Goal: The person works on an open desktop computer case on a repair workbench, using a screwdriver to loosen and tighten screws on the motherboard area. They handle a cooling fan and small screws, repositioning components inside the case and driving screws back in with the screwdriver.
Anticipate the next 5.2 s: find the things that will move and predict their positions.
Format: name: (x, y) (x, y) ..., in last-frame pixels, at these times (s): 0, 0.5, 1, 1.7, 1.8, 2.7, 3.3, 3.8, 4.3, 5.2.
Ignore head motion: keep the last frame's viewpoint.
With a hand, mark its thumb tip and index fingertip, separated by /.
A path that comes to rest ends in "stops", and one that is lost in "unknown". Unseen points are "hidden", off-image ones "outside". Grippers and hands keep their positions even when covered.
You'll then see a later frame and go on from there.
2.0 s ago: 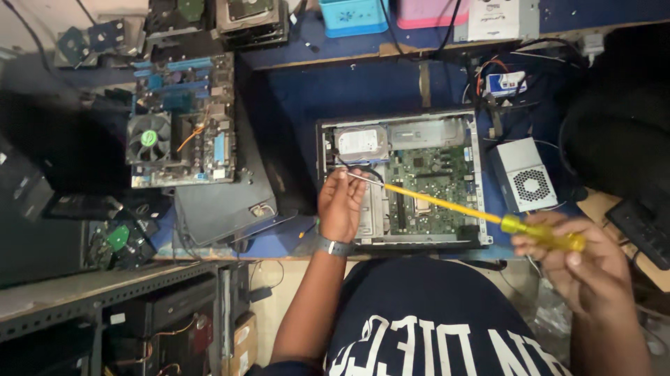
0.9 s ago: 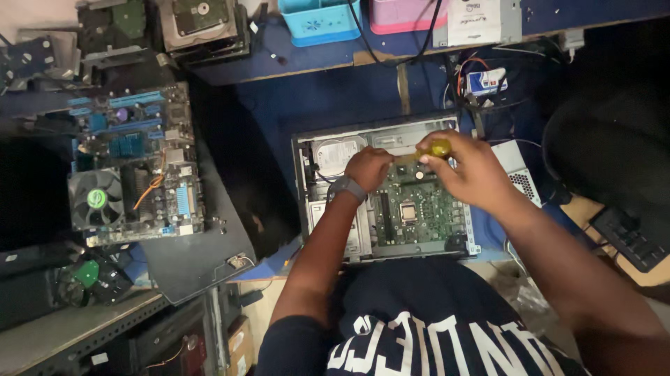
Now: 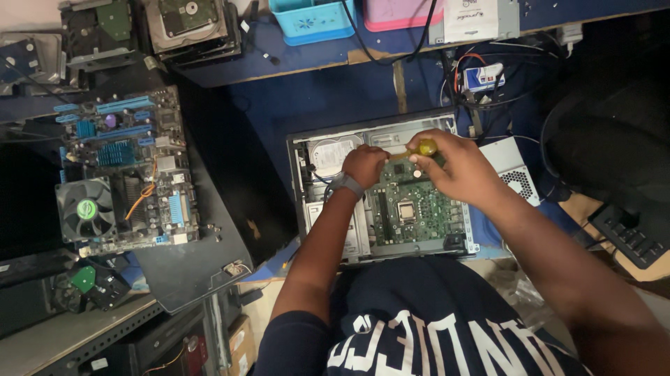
yellow screwdriver: (419, 149) (421, 152) (397, 150) hidden hidden (403, 184) (394, 171) (424, 224) (457, 285) (415, 251)
black CPU cooling fan: hidden hidden hidden hidden hidden hidden hidden outside outside (560, 340)
left hand: (387, 157)/(394, 156) (408, 167)/(407, 153) (397, 160)/(415, 141) (400, 163)/(399, 159) (399, 167)/(397, 153) (414, 173)/(400, 162) (404, 174)/(405, 168) (405, 172)/(415, 155) (467, 278)/(467, 267) (437, 272)/(424, 240)
right hand: (413, 159)/(414, 143) (398, 155)/(427, 145) (406, 160)/(401, 142) (389, 170)/(417, 164) (400, 190)/(400, 179) (395, 200)/(406, 182) (391, 162)/(411, 148) (403, 188)/(412, 169) outside (565, 305)/(511, 283)

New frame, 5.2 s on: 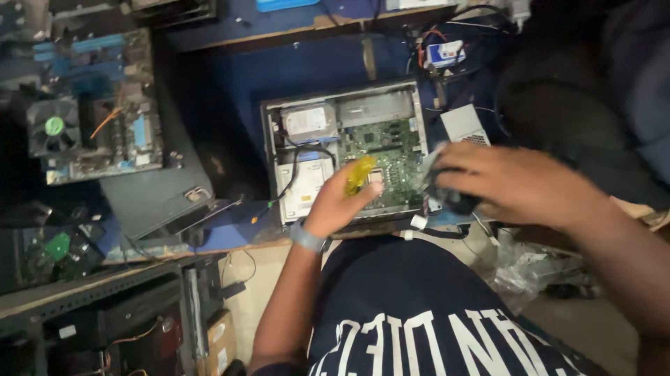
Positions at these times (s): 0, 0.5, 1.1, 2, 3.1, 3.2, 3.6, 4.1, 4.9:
yellow screwdriver: (360, 173) (350, 161) (331, 173) (296, 200) (298, 204) (298, 206) (282, 194) (345, 157) (425, 174)
black CPU cooling fan: (452, 186) (367, 179) (370, 166) (355, 171) (358, 174) (359, 174) (365, 171) stops
left hand: (379, 190)/(370, 165) (363, 170)/(365, 183) (336, 180)/(332, 175) (301, 205)/(298, 208) (301, 212)/(293, 204) (300, 214)/(291, 208) (282, 208)/(277, 194) (345, 170)/(348, 162) (413, 183)/(418, 178)
right hand: (484, 200)/(435, 181) (404, 196)/(351, 172) (372, 191)/(370, 143) (356, 189)/(338, 148) (348, 191)/(334, 151) (350, 191)/(333, 150) (357, 185)/(336, 146) (356, 167)/(349, 134) (421, 177)/(429, 152)

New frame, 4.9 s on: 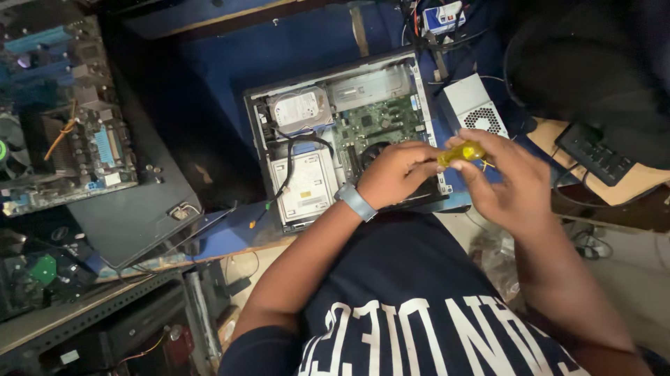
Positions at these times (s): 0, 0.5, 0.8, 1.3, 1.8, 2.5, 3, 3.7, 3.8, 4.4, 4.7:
yellow screwdriver: (456, 156) (455, 154) (435, 164) (427, 174) (423, 163) (432, 166) (429, 163) (454, 150) (455, 152) (443, 146) (457, 133)
black CPU cooling fan: (377, 157) (377, 157) (377, 157) (377, 157) (377, 157) (377, 157) (377, 157) (379, 161) (380, 161) (365, 169) (365, 169)
left hand: (439, 167)/(444, 159) (431, 166)/(441, 158) (422, 176)/(431, 155) (434, 190)/(437, 165) (431, 176)/(436, 145) (430, 180)/(440, 149) (428, 177)/(439, 147) (396, 166)/(402, 139) (367, 171)/(378, 147) (329, 184)/(330, 164) (292, 198)/(288, 187)
right hand: (455, 161)/(465, 130) (451, 162)/(458, 132) (439, 178)/(444, 153) (436, 185)/(443, 155) (441, 182)/(472, 165) (421, 187)/(438, 160) (443, 185)/(473, 160) (486, 151)/(483, 124) (480, 150)/(496, 127) (465, 119)/(500, 132) (474, 79)/(497, 101)

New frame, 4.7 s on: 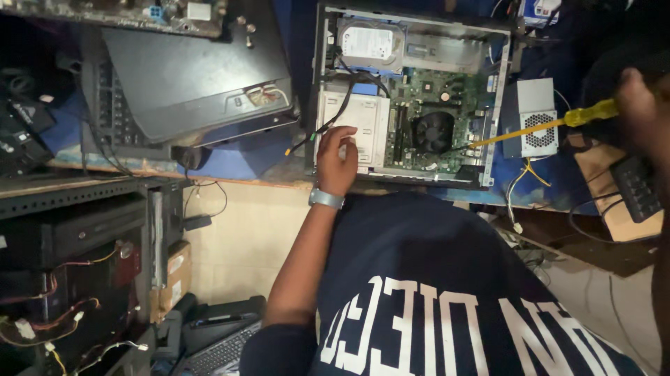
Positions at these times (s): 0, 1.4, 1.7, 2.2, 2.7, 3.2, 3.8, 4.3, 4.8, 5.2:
yellow screwdriver: (550, 124) (558, 137) (560, 139) (530, 150) (518, 154) (520, 154) (526, 165) (567, 152) (543, 80) (514, 67)
black CPU cooling fan: (432, 132) (446, 131) (447, 131) (447, 132) (446, 135) (448, 135) (446, 135) (442, 126) (442, 119) (440, 113)
left hand: (354, 133)/(358, 119) (447, 157)/(471, 109) (445, 157)/(476, 107) (440, 158)/(473, 108) (437, 154)/(471, 108) (437, 159)/(469, 110) (438, 159)/(470, 109) (427, 141)/(429, 102) (419, 158)/(433, 127) (425, 149)/(436, 119)
right hand: (606, 71)/(610, 104) (579, 144)/(596, 112) (586, 148)/(605, 116) (546, 171)/(557, 152) (573, 194)/(558, 158) (555, 183)/(558, 162) (547, 192)/(581, 189) (596, 178)/(606, 166) (574, 99)/(578, 69) (555, 79)/(557, 68)

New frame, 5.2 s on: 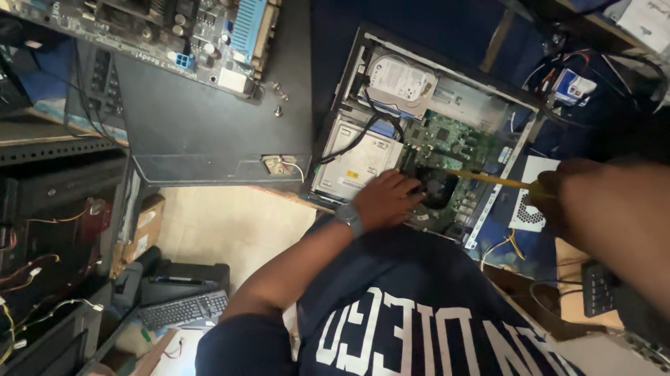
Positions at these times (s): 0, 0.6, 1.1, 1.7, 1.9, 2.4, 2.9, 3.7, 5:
yellow screwdriver: (513, 184) (488, 178) (473, 179) (470, 182) (473, 182) (498, 189) (500, 200) (498, 202) (490, 211)
black CPU cooling fan: (435, 187) (436, 187) (432, 187) (431, 192) (431, 199) (456, 234) stops
left hand: (411, 215)/(429, 192) (405, 217)/(424, 192) (405, 219)/(423, 191) (403, 219)/(425, 193) (413, 213)/(430, 180) (472, 185)/(481, 175) (474, 193)/(506, 162) (489, 210)/(514, 171) (485, 208)/(509, 188)
right hand: (544, 215)/(550, 201) (528, 203)/(548, 210) (502, 195)/(522, 201) (507, 197)/(517, 187) (506, 196)/(527, 194) (498, 226)/(513, 194) (544, 239)/(552, 221) (530, 222)/(548, 219) (512, 218)/(531, 208)

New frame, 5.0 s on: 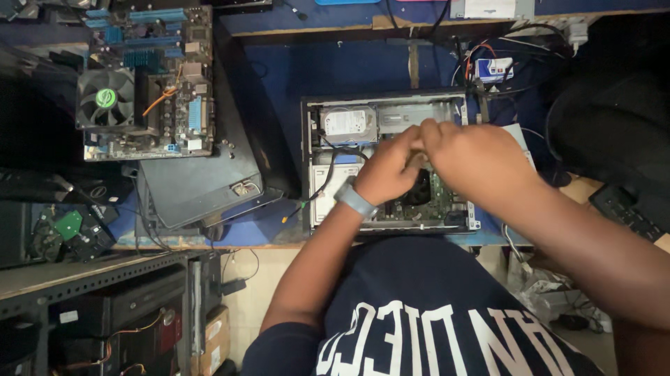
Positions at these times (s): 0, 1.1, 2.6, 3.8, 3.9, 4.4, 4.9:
yellow screwdriver: (418, 153) hidden (426, 189) (434, 194) (422, 202) (420, 204) (419, 198)
left hand: (424, 157)/(428, 133) (428, 157)/(418, 146) (416, 201)/(418, 188) (425, 205)/(423, 185) (430, 214)/(430, 193) (426, 215)/(429, 198) (424, 210)/(425, 190)
right hand: (422, 144)/(433, 132) (422, 137)/(459, 135) (421, 203)/(420, 174) (441, 220)/(432, 191) (433, 216)/(442, 193) (420, 216)/(449, 205) (412, 210)/(440, 197)

